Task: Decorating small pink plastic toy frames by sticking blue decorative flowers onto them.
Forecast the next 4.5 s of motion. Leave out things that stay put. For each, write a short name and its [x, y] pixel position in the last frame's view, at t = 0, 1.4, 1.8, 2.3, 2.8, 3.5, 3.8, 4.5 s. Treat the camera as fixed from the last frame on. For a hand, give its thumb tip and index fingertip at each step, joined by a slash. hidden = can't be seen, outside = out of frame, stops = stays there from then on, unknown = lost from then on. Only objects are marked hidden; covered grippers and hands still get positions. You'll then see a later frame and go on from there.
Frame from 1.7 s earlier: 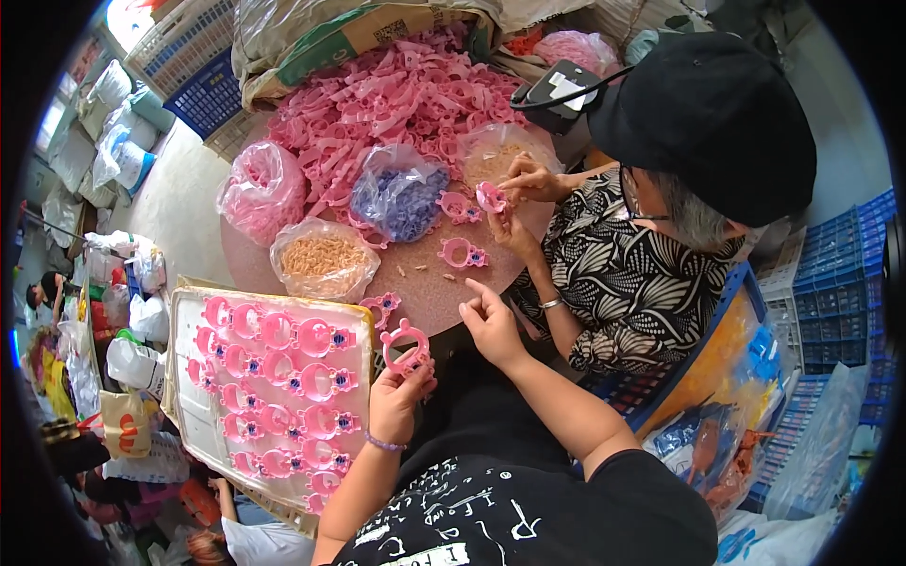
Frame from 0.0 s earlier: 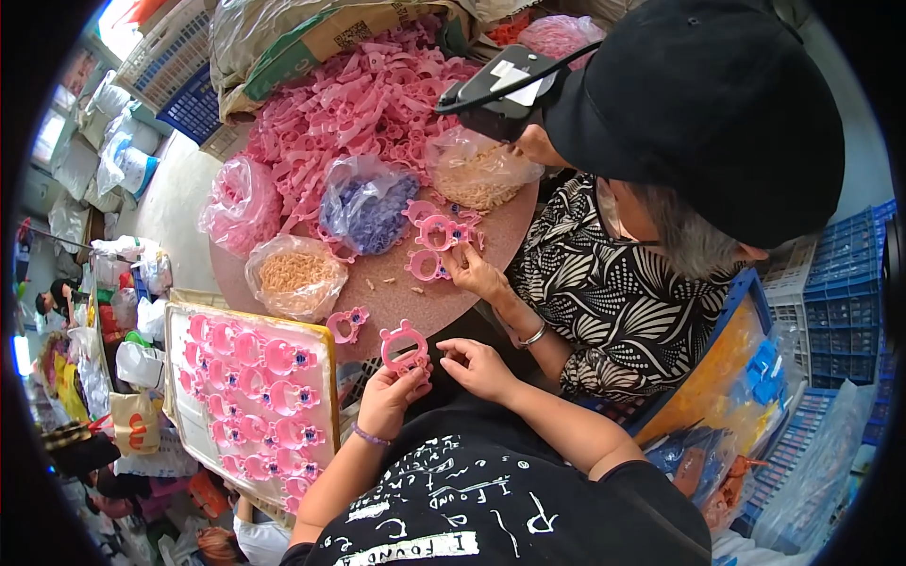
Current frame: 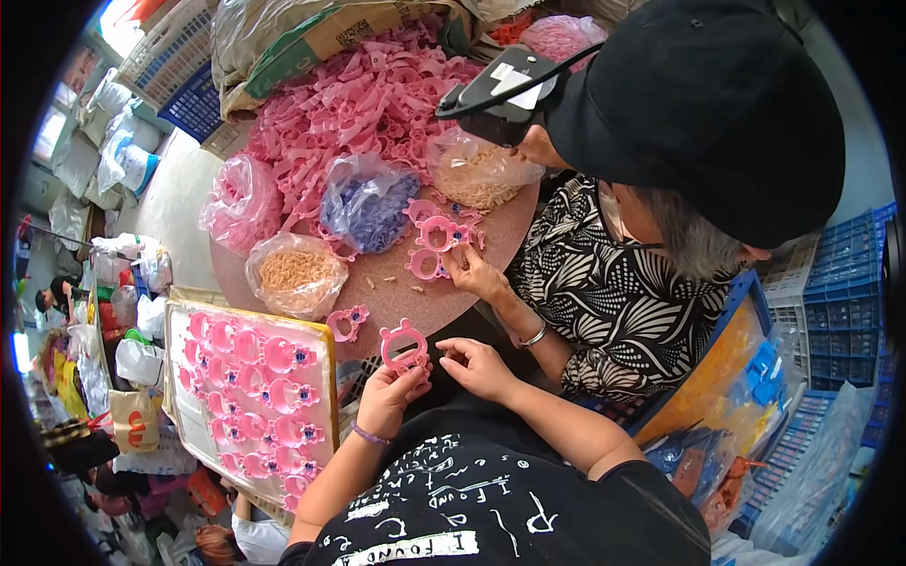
pink plastic toy frame with ears: [403, 350] [408, 362] [406, 364] [405, 364] [397, 366] [366, 382] [391, 370] [399, 370]
left hand: [416, 370]/[420, 357] [418, 381]/[423, 370] [415, 385]/[420, 372] [414, 385]/[419, 372] [410, 385]/[412, 368] [383, 398]/[384, 379] [399, 391]/[401, 372] [406, 395]/[410, 376]
right hand: [444, 361]/[441, 347] [438, 380]/[431, 370] [433, 385]/[429, 373] [429, 386]/[426, 375] [419, 360]/[412, 345] [367, 329]/[358, 312] [425, 371]/[418, 360] [427, 388]/[424, 381]

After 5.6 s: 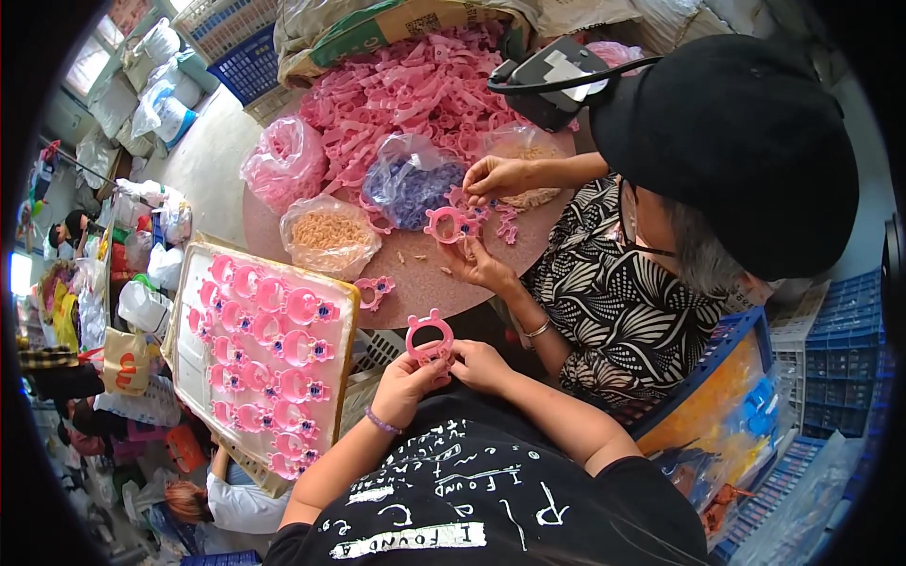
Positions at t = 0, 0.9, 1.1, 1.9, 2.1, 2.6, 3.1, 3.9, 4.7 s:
pink plastic toy frame with ears: [429, 340] [409, 322] [409, 323] [398, 358] [390, 349] [390, 353] [395, 349] [386, 358] [388, 363]
pink toy frame with blue flower: [461, 248] [461, 248] [461, 248] [461, 248] [461, 248] [461, 248] [461, 248] [428, 252] [428, 252]
left hand: [439, 362]/[443, 347] [427, 354]/[428, 333] [425, 353]/[427, 336] [410, 371]/[408, 351] [401, 364]/[402, 345] [398, 366]/[400, 351] [400, 364]/[405, 349] [397, 370]/[400, 356] [398, 374]/[400, 357]
right hand: [448, 361]/[444, 354] [450, 343]/[445, 333] [446, 342]/[438, 332] [409, 268]/[407, 260] [377, 220]/[376, 213] [435, 266]/[432, 259] [448, 279]/[470, 250] [440, 226]/[448, 218] [437, 224]/[448, 217]

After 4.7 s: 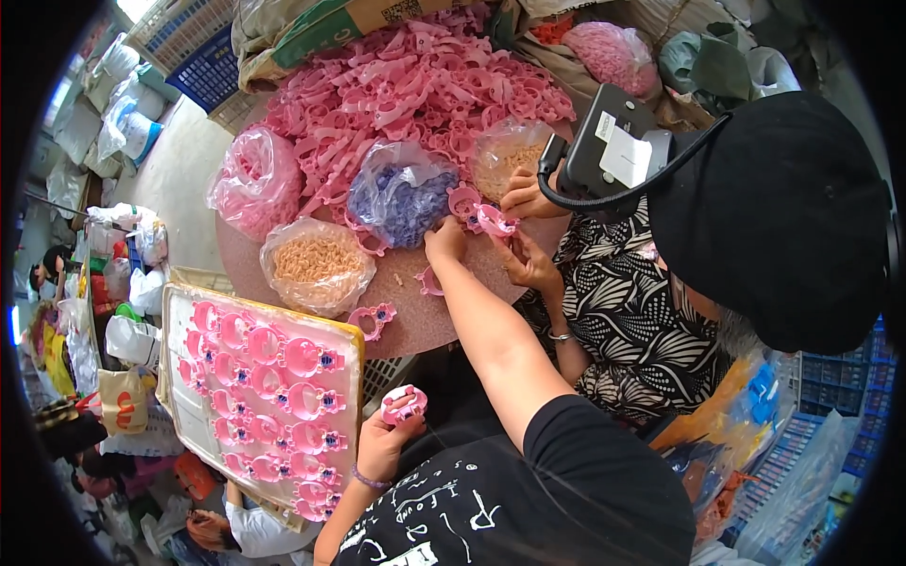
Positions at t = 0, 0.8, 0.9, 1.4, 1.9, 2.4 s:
pink plastic toy frame with ears: [403, 405] [410, 393] [419, 380] [428, 320] [426, 317] [403, 313]
left hand: [417, 417]/[414, 395] [427, 409]/[425, 389] [432, 394]/[431, 378] [437, 331]/[436, 333] [439, 328]/[427, 329] [413, 311]/[390, 295]
right hand: [431, 233]/[442, 224] [429, 243]/[433, 236] [434, 262]/[435, 255] [501, 329]/[499, 323] [500, 325]/[496, 318] [434, 270]/[431, 260]

